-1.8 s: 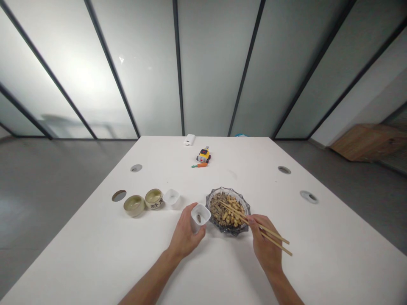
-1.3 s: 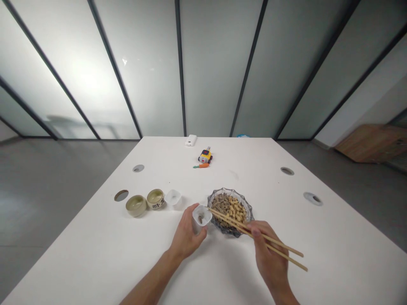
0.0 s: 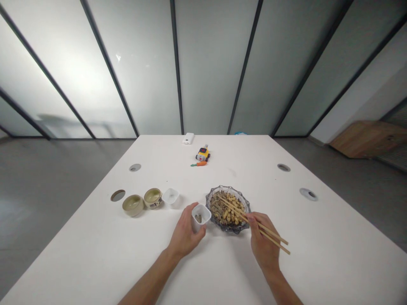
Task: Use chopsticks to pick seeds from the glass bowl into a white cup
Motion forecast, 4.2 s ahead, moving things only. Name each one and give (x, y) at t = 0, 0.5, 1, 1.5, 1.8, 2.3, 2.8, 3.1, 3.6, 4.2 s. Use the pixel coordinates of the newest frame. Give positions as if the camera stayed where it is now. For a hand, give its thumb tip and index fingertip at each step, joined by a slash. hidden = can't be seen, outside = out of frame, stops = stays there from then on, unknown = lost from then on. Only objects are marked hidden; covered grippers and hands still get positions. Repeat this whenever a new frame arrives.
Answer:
pair of wooden chopsticks: (254, 222) (257, 225) (255, 222) (258, 228) (250, 222) (257, 223) (254, 223) (252, 224) (254, 236) (252, 224)
right hand: (251, 216)/(246, 216) (253, 217)/(246, 217) (252, 215)/(245, 215) (253, 219)/(247, 219) (246, 216)/(240, 214) (252, 215)/(246, 214) (250, 216)/(245, 217) (246, 219)/(242, 217) (249, 226)/(244, 229) (245, 217)/(242, 216)

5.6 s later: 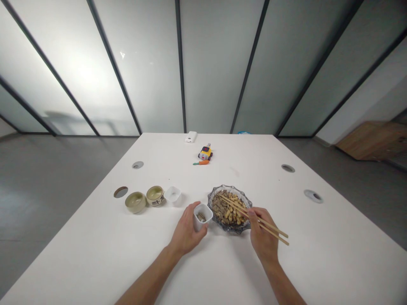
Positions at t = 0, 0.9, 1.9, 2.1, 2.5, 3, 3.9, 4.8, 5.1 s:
pair of wooden chopsticks: (254, 218) (257, 222) (261, 227) (258, 228) (255, 229) (263, 234) (254, 231) (260, 233) (254, 226)
right hand: (251, 210)/(247, 212) (252, 214)/(248, 217) (257, 218)/(251, 222) (251, 220)/(247, 223) (247, 222)/(243, 224) (259, 225)/(252, 228) (245, 225)/(242, 226) (253, 225)/(248, 227) (247, 219)/(244, 220)

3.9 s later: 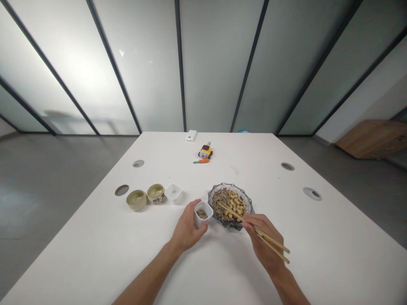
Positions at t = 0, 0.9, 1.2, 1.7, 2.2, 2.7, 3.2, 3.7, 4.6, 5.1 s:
pair of wooden chopsticks: (254, 228) (259, 230) (254, 223) (260, 222) (256, 221) (259, 222) (257, 221) (260, 223) (249, 219) (254, 219)
right hand: (244, 222)/(242, 223) (253, 222)/(247, 224) (247, 216)/(244, 217) (253, 214)/(247, 215) (251, 216)/(245, 215) (255, 214)/(249, 216) (251, 214)/(246, 216) (255, 216)/(248, 217) (243, 212)/(239, 214) (250, 212)/(244, 213)

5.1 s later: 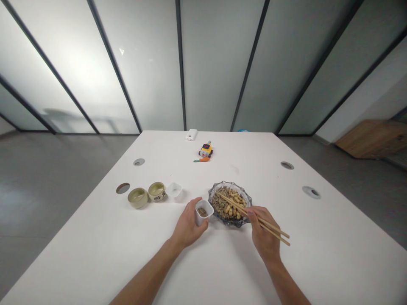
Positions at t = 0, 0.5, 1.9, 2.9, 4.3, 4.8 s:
pair of wooden chopsticks: (254, 217) (254, 218) (248, 221) (250, 218) (257, 224) (262, 227)
right hand: (250, 209)/(243, 211) (251, 210)/(244, 212) (239, 215)/(237, 216) (243, 212)/(240, 212) (249, 217)/(245, 216) (250, 216)/(247, 217)

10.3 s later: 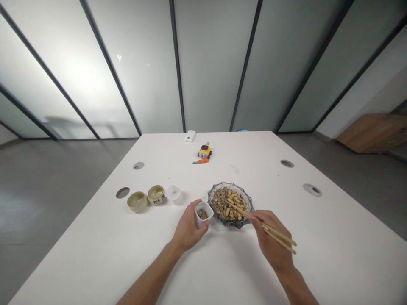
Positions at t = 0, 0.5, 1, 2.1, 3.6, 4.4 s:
right hand: (252, 217)/(248, 218) (254, 217)/(248, 216) (259, 213)/(254, 216) (259, 213)/(253, 215) (255, 214)/(249, 217) (252, 211)/(247, 212)

